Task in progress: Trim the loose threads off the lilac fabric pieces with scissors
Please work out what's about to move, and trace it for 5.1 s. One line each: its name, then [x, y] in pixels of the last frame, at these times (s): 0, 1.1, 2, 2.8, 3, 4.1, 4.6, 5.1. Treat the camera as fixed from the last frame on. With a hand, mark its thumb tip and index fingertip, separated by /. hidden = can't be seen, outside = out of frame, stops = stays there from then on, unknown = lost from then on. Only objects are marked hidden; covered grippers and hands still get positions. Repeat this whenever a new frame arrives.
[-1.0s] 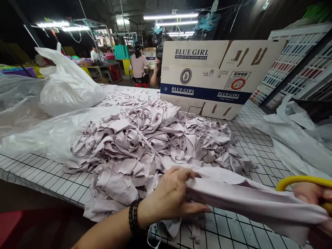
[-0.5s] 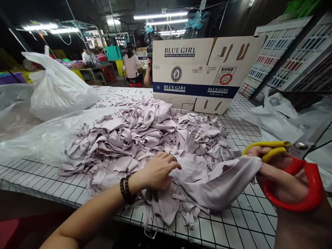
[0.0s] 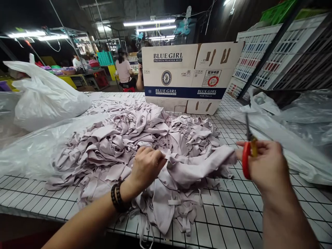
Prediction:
scissors with red and yellow handles: [249, 147] [220, 179] [214, 199] [212, 199] [210, 199] [210, 201] [248, 194] [269, 206]
lilac fabric piece with straps: [192, 169] [193, 176] [194, 172] [192, 171] [192, 171] [192, 172] [193, 176] [194, 181]
left hand: [165, 158]/[161, 162] [202, 186]/[207, 199] [193, 184]/[192, 200] [194, 186]/[197, 199] [194, 185]/[197, 199] [192, 186]/[194, 201] [191, 180]/[192, 196] [179, 178]/[183, 181]
right hand: [229, 146]/[249, 146] [201, 179]/[213, 172] [209, 201]/[220, 200] [209, 201]/[221, 202] [207, 202]/[222, 203] [209, 202]/[225, 206] [229, 184]/[243, 195] [252, 196]/[253, 199]

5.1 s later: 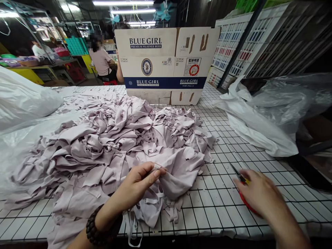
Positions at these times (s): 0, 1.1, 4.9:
scissors with red and yellow handles: [244, 183] [258, 200] hidden
lilac fabric piece with straps: [177, 173] [171, 148] [90, 122]
left hand: [162, 172]/[167, 175] [162, 139]/[160, 150] [79, 107]/[84, 107]
right hand: [230, 177]/[231, 179] [180, 156]/[180, 142] [81, 110]/[85, 111]

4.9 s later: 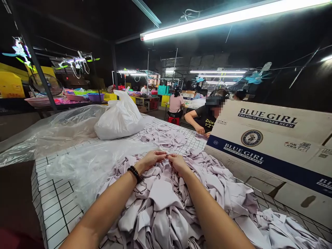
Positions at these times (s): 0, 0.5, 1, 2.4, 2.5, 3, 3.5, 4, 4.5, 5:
lilac fabric piece with straps: [165, 169] [165, 169] [164, 168] [164, 169] [164, 169] [163, 170] [163, 168] [164, 165] [199, 185] hidden
left hand: [165, 151]/[167, 152] [164, 149]/[165, 149] [162, 149]/[164, 149] [165, 154]/[167, 153] [165, 153]/[166, 152] [164, 153]/[164, 151] [164, 153]/[164, 151] [164, 144]/[164, 142] [195, 196]/[197, 189] outside
right hand: [164, 155]/[165, 154] [166, 155]/[167, 153] [166, 154]/[167, 152] [165, 155]/[165, 153] [165, 156]/[166, 153] [165, 156]/[165, 154] [163, 157]/[163, 155] [168, 153]/[168, 151] [252, 148]/[248, 152] unknown

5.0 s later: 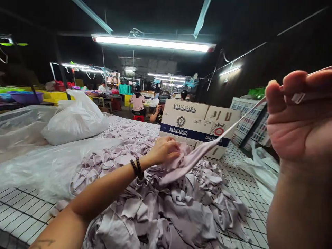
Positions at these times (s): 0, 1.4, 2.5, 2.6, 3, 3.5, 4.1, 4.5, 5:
lilac fabric piece with straps: [184, 161] [247, 208] [188, 204] [186, 204] [184, 205] [181, 206] [195, 215] [193, 219] [190, 216]
left hand: [180, 154]/[180, 153] [213, 207]/[236, 218] [204, 216]/[201, 215] [200, 218]/[200, 219] [195, 216]/[198, 225] [185, 208]/[186, 220] [200, 227]/[198, 241] [202, 234]/[208, 246] [199, 229]/outside
right hand: outside [299, 172]/[294, 171] [197, 196]/[194, 196] [195, 198]/[192, 197] [191, 209]/[185, 201] [183, 208]/[178, 194] outside outside outside

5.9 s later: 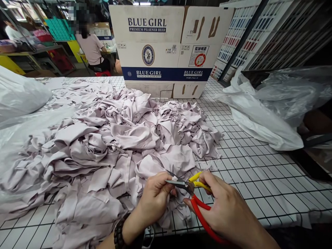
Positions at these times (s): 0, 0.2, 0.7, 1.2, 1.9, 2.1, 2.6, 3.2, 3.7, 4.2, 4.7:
scissors with red and yellow handles: [193, 192] [193, 191] [194, 194] [193, 195] [194, 197] [195, 198] [194, 197] [193, 197] [212, 194] [201, 183] [189, 170]
lilac fabric piece with straps: [166, 165] [165, 164] [166, 165] [166, 165] [166, 166] [167, 166] [167, 166] [167, 166] [168, 168] [162, 183] [162, 177]
left hand: [174, 181]/[175, 197] [175, 180]/[175, 197] [174, 182]/[174, 198] [174, 182]/[174, 198] [173, 185]/[173, 202] [174, 187]/[173, 205] [175, 185]/[174, 203] [175, 184]/[180, 199] [174, 184]/[180, 197] [142, 180]/[148, 197] [137, 172]/[141, 164]
right hand: [190, 197]/[198, 190] [190, 195]/[195, 186] [192, 198]/[196, 190] [190, 196]/[195, 188] [192, 198]/[196, 191] [195, 199]/[197, 190] [192, 200]/[197, 196] [192, 200]/[205, 201] [196, 187]/[214, 193] [186, 185]/[196, 182] [178, 166]/[189, 163]

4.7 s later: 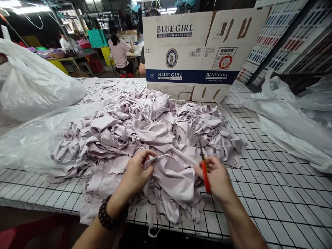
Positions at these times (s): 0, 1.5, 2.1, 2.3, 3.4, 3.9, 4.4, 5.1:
scissors with red and yellow handles: [204, 168] [249, 191] [204, 129] [218, 145] [204, 180] [204, 182] [204, 184] [205, 187]
lilac fabric piece with straps: [175, 173] [200, 185] [205, 178] [198, 181] [183, 171] [182, 171] stops
left hand: [152, 164]/[156, 158] [188, 167]/[187, 168] [231, 164]/[231, 173] [200, 160]/[204, 169] [184, 165]/[181, 182] [184, 167]/[184, 182] [185, 171]/[184, 185] [187, 172]/[189, 188]
right hand: [192, 165]/[204, 165] [230, 184]/[234, 184] [194, 132]/[206, 128] [197, 153]/[198, 146] [197, 183]/[209, 181] [203, 185]/[209, 182] [204, 185]/[208, 181] [205, 188]/[208, 183]

